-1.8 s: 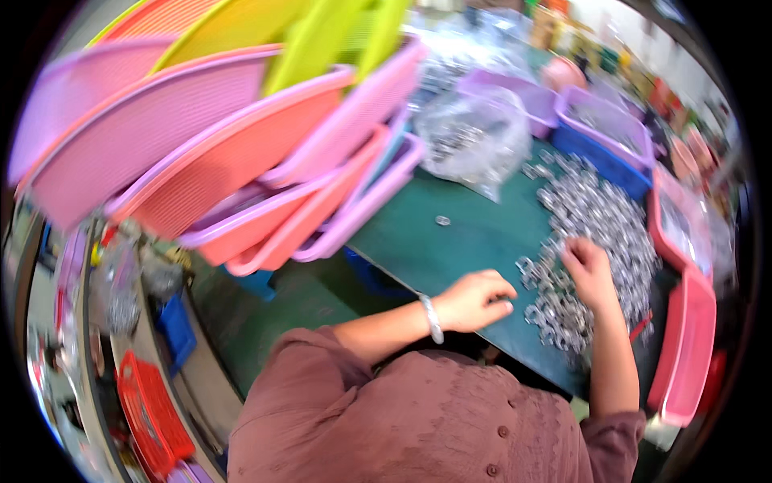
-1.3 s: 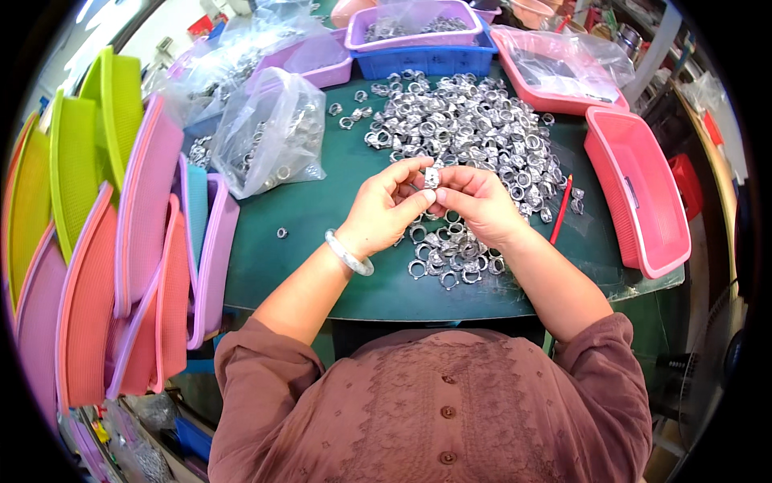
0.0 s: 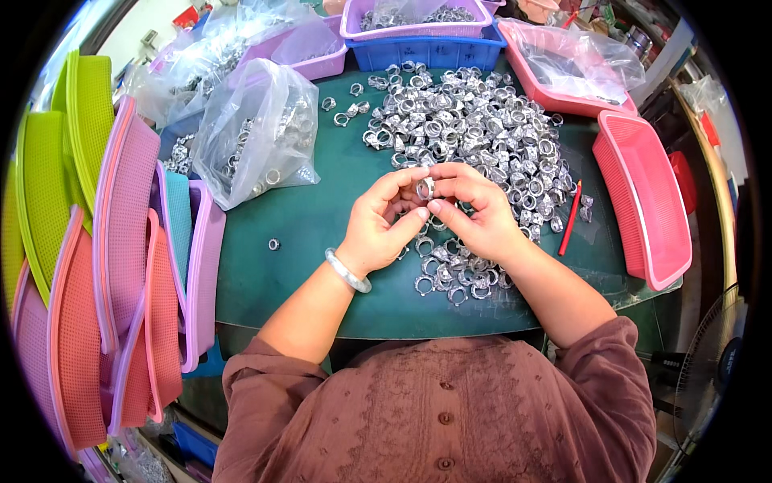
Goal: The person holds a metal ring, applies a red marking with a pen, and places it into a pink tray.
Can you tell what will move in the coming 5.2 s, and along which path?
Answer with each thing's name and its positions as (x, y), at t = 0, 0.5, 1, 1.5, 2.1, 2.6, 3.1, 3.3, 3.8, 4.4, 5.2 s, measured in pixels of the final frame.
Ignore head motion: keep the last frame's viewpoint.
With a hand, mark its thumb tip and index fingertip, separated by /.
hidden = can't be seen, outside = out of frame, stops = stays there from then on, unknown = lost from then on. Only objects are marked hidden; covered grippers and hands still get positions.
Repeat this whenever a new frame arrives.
silver metal ring: (426, 188) (417, 187) (421, 190) (420, 187) (423, 190) (424, 193) (428, 192) (428, 191) (441, 194) (432, 186) (428, 190)
left hand: (425, 208)/(427, 172) (424, 207)/(414, 157) (425, 208)/(415, 156) (424, 207)/(414, 156) (424, 209)/(417, 158) (419, 206)/(419, 155) (419, 203)/(422, 196) (419, 202)/(425, 194) (430, 202)/(434, 195) (426, 194)/(432, 192) (422, 201)/(425, 196)
right hand: (435, 208)/(432, 193) (436, 208)/(426, 193) (436, 208)/(428, 197) (435, 206)/(426, 197) (436, 202)/(428, 197) (438, 199)/(428, 183) (439, 199)/(435, 185) (439, 199)/(436, 185) (450, 200)/(445, 186) (441, 192)/(436, 175) (437, 198)/(431, 180)

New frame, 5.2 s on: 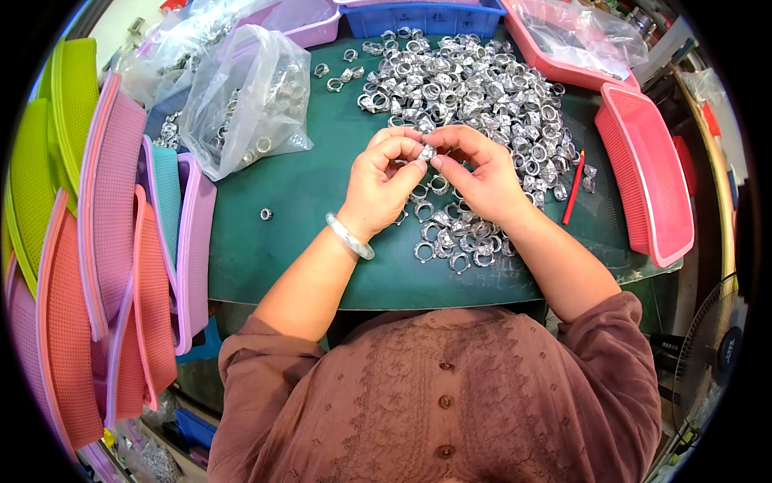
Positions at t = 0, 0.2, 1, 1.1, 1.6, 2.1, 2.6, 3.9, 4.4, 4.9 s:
red marking pen: (574, 188) (574, 188) (574, 188) (574, 188) (574, 188) (574, 188) (575, 195) (520, 170) (511, 177) (509, 178)
left hand: (420, 165)/(424, 159) (424, 168)/(424, 158) (430, 167)/(426, 155) (430, 168)/(425, 155) (431, 169)/(425, 157) (416, 171)/(413, 156) (422, 171)/(418, 158) (428, 174)/(418, 164) (430, 179)/(421, 169) (431, 180)/(421, 171)
right hand: (437, 161)/(430, 143) (436, 161)/(428, 141) (437, 157)/(429, 138) (437, 157)/(428, 139) (437, 158)/(427, 142) (556, 149)/(548, 139) (582, 204)/(579, 195) (470, 170)/(480, 167) (462, 177)/(467, 170) (459, 178)/(465, 167)

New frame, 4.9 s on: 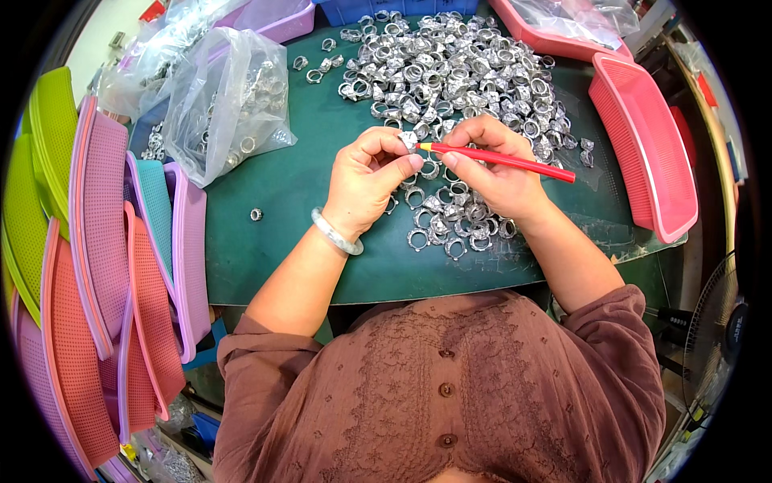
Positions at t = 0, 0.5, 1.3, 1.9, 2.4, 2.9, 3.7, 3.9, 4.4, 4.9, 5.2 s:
right hand: (447, 160)/(452, 148) (445, 161)/(449, 150) (445, 162)/(448, 150) (446, 160)/(452, 149) (454, 157)/(459, 146) (456, 143)/(449, 123) (445, 158)/(436, 134) (445, 159)/(436, 135) (444, 160)/(436, 137) (444, 159)/(438, 135) (445, 157)/(436, 127)

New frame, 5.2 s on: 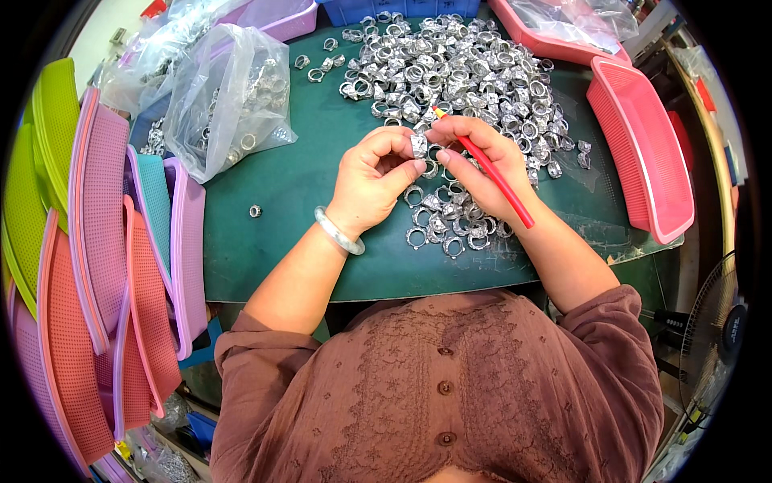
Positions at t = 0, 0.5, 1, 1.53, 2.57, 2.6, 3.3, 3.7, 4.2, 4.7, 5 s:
red marking pen: (486, 165) (484, 164) (482, 167) (479, 167) (474, 169) (474, 169) (470, 170) stops
left hand: (422, 167)/(417, 156) (422, 169)/(417, 161) (421, 174)/(423, 160) (420, 164)/(425, 157) (420, 170)/(426, 153) (420, 169)/(426, 153) (416, 164)/(423, 153) (420, 159)/(420, 139) (425, 164)/(424, 135) stops
right hand: (444, 156)/(436, 127) (441, 157)/(434, 125) (438, 162)/(435, 127) (438, 163)/(437, 126) (436, 165)/(435, 126) stops

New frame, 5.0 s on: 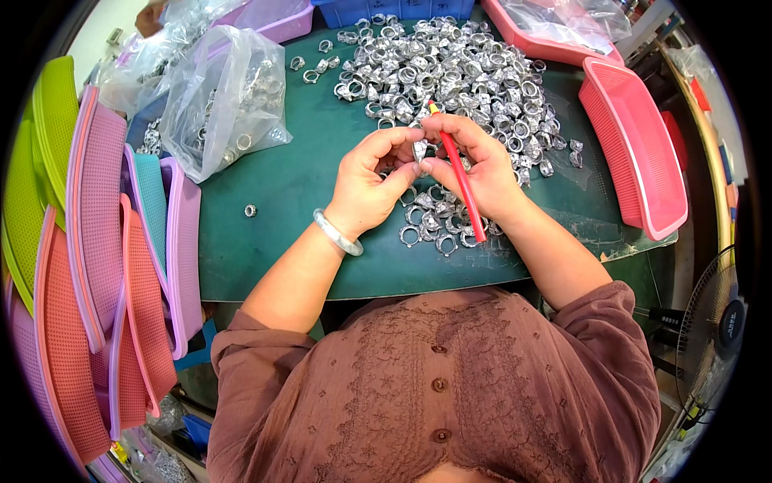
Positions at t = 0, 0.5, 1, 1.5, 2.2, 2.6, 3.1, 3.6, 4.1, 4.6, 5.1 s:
silver metal ring: (420, 150) (419, 152) (420, 151) (648, 124) hidden hidden hidden hidden hidden hidden hidden
red marking pen: (458, 169) (457, 170) (457, 172) (654, 154) (520, 172) (471, 140) (462, 151) (463, 153) (463, 152) (467, 148) (472, 142)
left hand: (420, 168)/(420, 136) (418, 168)/(420, 137) (418, 168)/(414, 125) (394, 142)/(394, 123) (396, 145)/(400, 130) (413, 157)/(410, 117) (404, 150)/(405, 127) (408, 151)/(408, 130) (408, 153)/(405, 131) (413, 159)/(398, 139) (414, 162)/(401, 139)
right hand: (425, 168)/(428, 124) (426, 168)/(428, 124) (427, 168)/(428, 124) (642, 127)/(653, 110) (498, 171)/(500, 151) (418, 136)/(418, 118) (416, 151)/(417, 125) (415, 152)/(418, 126) (414, 153)/(416, 127) (416, 147)/(417, 124) (418, 148)/(417, 123)

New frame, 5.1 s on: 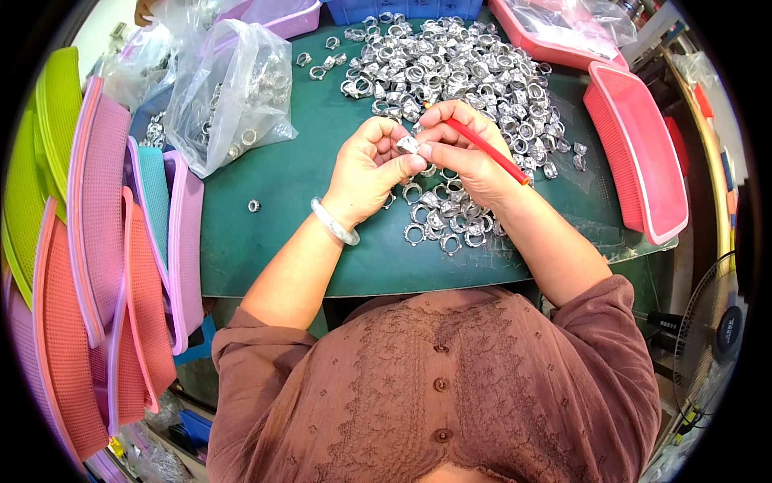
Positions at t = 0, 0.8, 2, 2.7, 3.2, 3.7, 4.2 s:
left hand: (421, 161)/(408, 138) (407, 149)/(411, 138) stops

